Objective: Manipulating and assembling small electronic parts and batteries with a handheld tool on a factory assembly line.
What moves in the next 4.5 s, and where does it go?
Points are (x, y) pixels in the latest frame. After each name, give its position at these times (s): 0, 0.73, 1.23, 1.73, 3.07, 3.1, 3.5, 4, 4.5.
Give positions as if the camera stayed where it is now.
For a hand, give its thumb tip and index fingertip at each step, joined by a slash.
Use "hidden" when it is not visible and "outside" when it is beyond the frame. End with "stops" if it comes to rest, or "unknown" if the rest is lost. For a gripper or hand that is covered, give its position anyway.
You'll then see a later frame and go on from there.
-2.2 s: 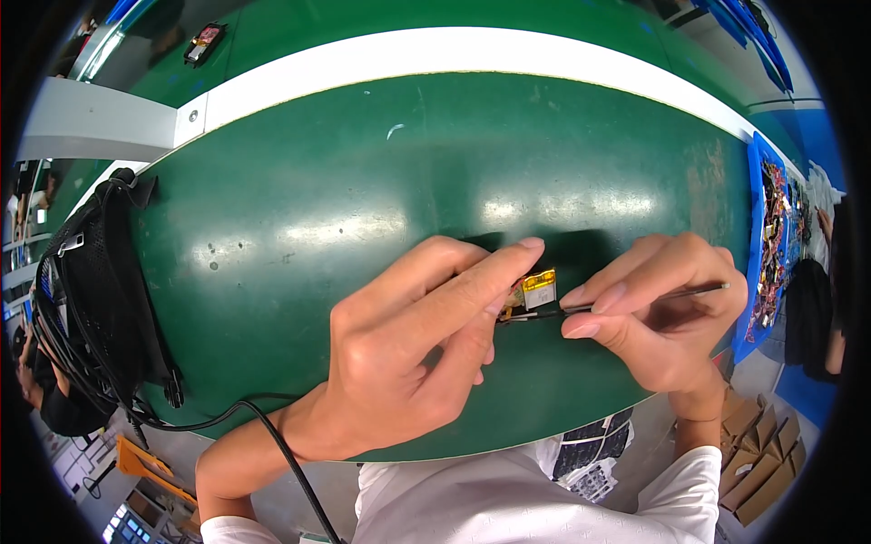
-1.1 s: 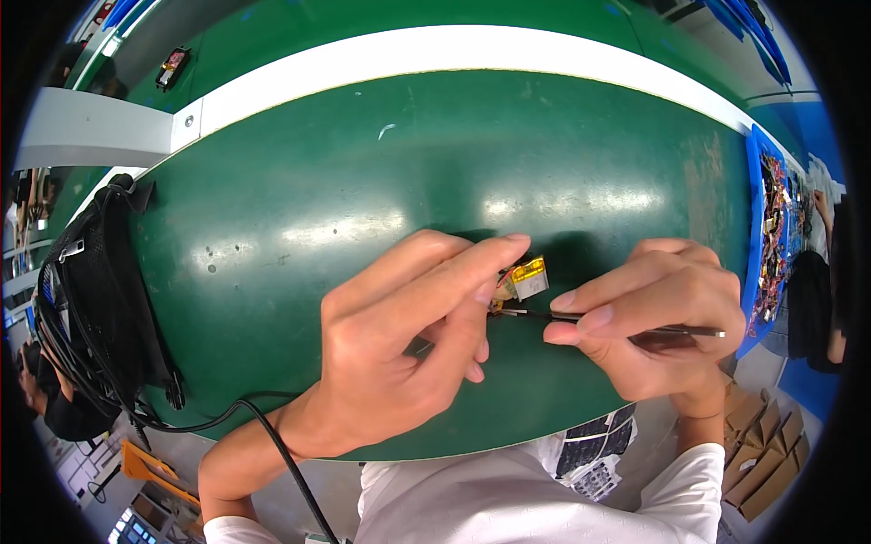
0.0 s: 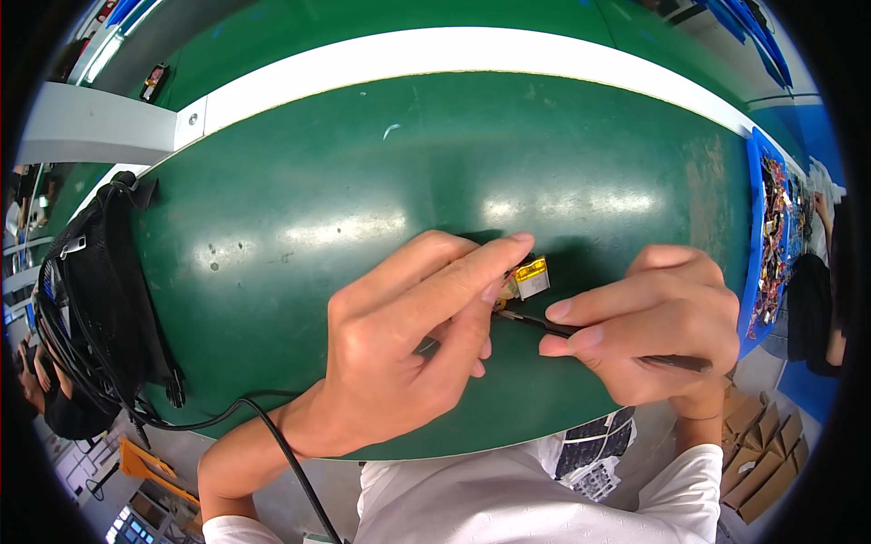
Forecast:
small black electronic module with yellow-taped battery: (517, 286) (468, 76) hidden hidden hidden hidden hidden hidden hidden
black metal tweezers: (604, 340) (630, 178) (612, 186) (598, 187) (581, 205) (581, 204) (583, 205) (582, 231) (530, 224)
left hand: (479, 276)/(525, 243) (401, 141)/(387, 99) (327, 21)/(260, 22) (528, 216)/(536, 192) (517, 210)/(515, 196) (516, 210)/(515, 195) (514, 210)/(516, 191) (512, 217)/(519, 194) (475, 210)/(490, 188)
right hand: (552, 339)/(590, 343) (604, 176)/(611, 178) (576, 191)/(588, 192) (562, 196)/(577, 183) (553, 210)/(565, 192) (553, 212)/(564, 193) (551, 213)/(563, 191) (548, 232)/(569, 210) (524, 235)/(547, 212)

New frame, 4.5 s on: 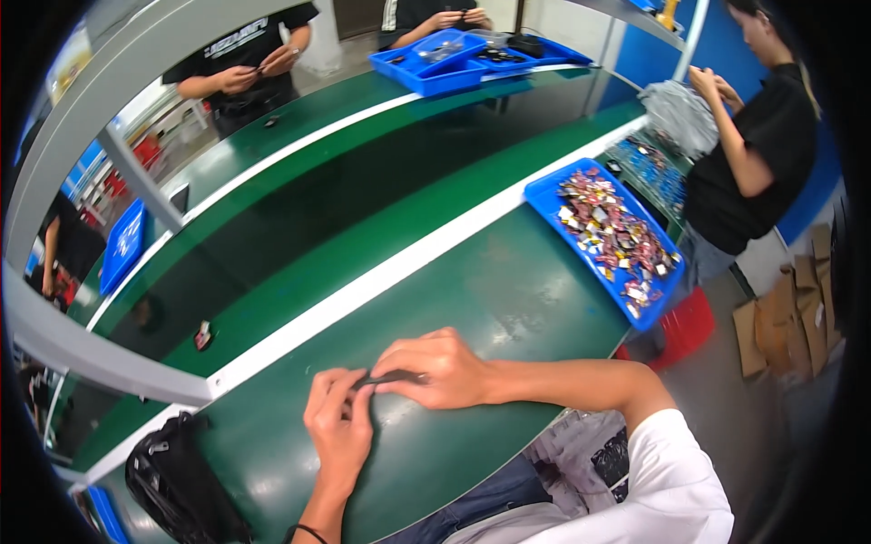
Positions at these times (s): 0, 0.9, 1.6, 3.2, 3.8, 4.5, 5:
black metal tweezers: (388, 379) (384, 384) (384, 381) (385, 383) (384, 381) (400, 362) (410, 370)
left hand: (366, 387)/(363, 374) (364, 390)/(360, 376) (368, 389)/(362, 381) (367, 389)/(362, 379) (361, 388)/(364, 380) (389, 388)/(378, 374) (392, 388)/(383, 383)
right hand: (382, 386)/(383, 371) (380, 392)/(380, 377) (382, 389)/(381, 377) (384, 389)/(383, 376) (381, 390)/(383, 376) (394, 372)/(390, 358) (405, 365)/(400, 369)

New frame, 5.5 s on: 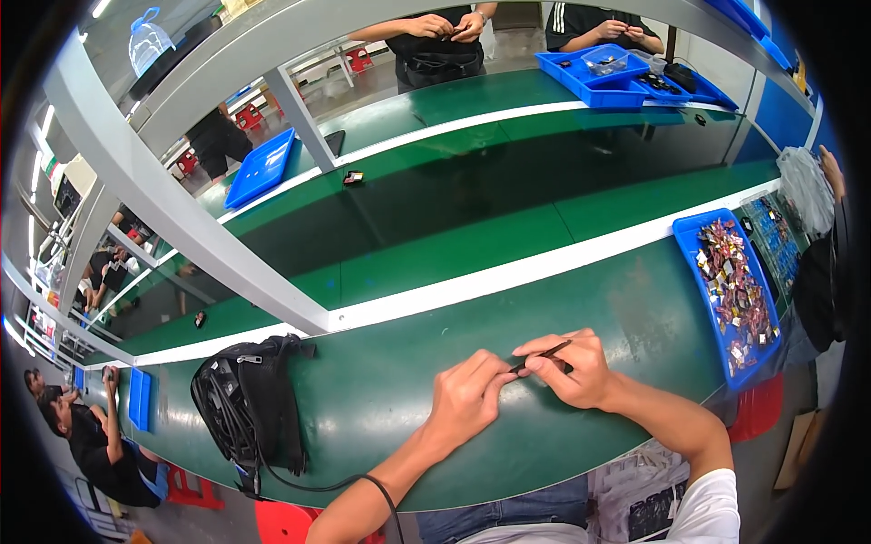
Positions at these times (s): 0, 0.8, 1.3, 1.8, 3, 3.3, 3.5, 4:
black metal tweezers: (536, 359) (530, 337) (409, 292) (372, 282) (343, 284) (330, 278) (314, 276) (519, 317)
left hand: (506, 371)/(505, 370) (507, 364)/(502, 366) (442, 322)/(448, 329) (386, 309)/(404, 327) (353, 315)/(378, 333) (337, 309)/(369, 327) (320, 307)/(350, 327) (496, 357)/(497, 369)
right hand: (524, 362)/(523, 353) (524, 362)/(521, 346) (522, 361)/(516, 343) (522, 362)/(517, 356) (523, 364)/(520, 359) (522, 364)/(519, 360) (523, 362)/(519, 359) (545, 313)/(529, 315)

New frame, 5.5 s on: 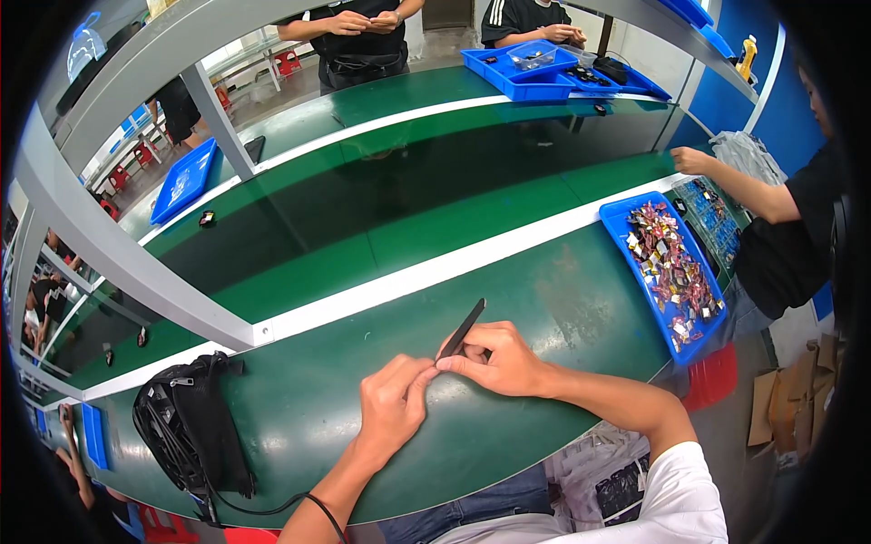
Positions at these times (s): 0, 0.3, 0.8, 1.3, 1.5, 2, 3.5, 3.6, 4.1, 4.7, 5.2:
black metal tweezers: (459, 335) (454, 331) (452, 331) (438, 326) (435, 329) (432, 326) (467, 325) (471, 319) (470, 328) (468, 328) (467, 334)
left hand: (427, 366)/(430, 366) (430, 367)/(431, 368) (431, 367)/(431, 366) (429, 367)/(427, 368) (437, 372)/(432, 370) (433, 372)/(428, 373) (444, 368)/(442, 358) stops
right hand: (441, 364)/(444, 355) (441, 362)/(448, 355) (444, 359)/(450, 350) (442, 364)/(438, 348) (443, 366)/(435, 344) (441, 363)/(432, 340) (463, 344)/(463, 339) (467, 338)/(466, 332) (463, 347)/(463, 342) (460, 349)/(461, 342) (455, 354)/(452, 339)

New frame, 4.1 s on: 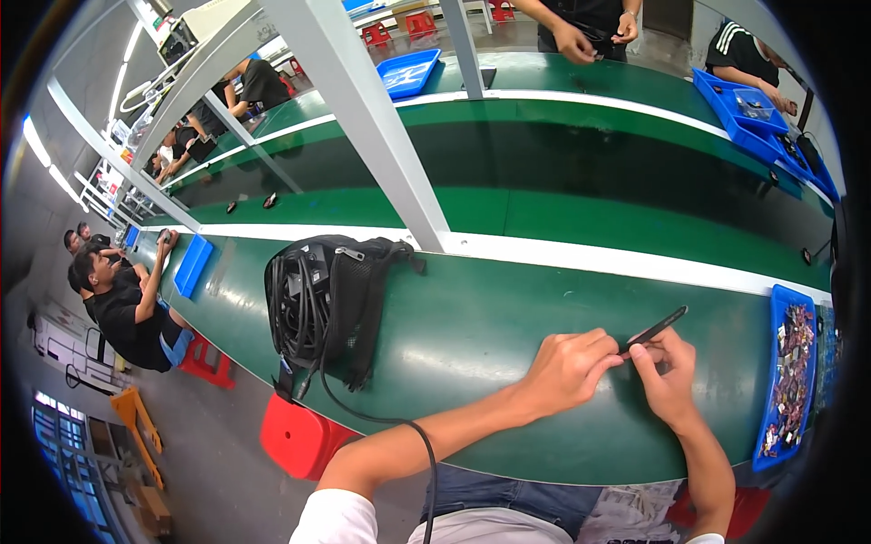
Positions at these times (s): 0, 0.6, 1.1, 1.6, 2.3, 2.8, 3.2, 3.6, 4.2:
black metal tweezers: (651, 333) (650, 332) (645, 337) (639, 344) (627, 336) (622, 339) (628, 339) (627, 343) (620, 342)
left hand: (616, 356)/(608, 355) (615, 356)/(611, 353) (611, 358)/(615, 346) (600, 357)/(605, 352) (591, 350)/(596, 346) (586, 347)/(596, 344) (590, 347)/(600, 340) (586, 344)/(597, 334) (580, 343)/(588, 339)
right hand: (634, 347)/(636, 343) (632, 348)/(635, 342) (626, 349)/(631, 335) (618, 354)/(622, 343) (612, 348)/(616, 338) (610, 352)/(616, 345) (608, 350)/(612, 341) (613, 348)/(610, 342) (612, 350)/(607, 348)

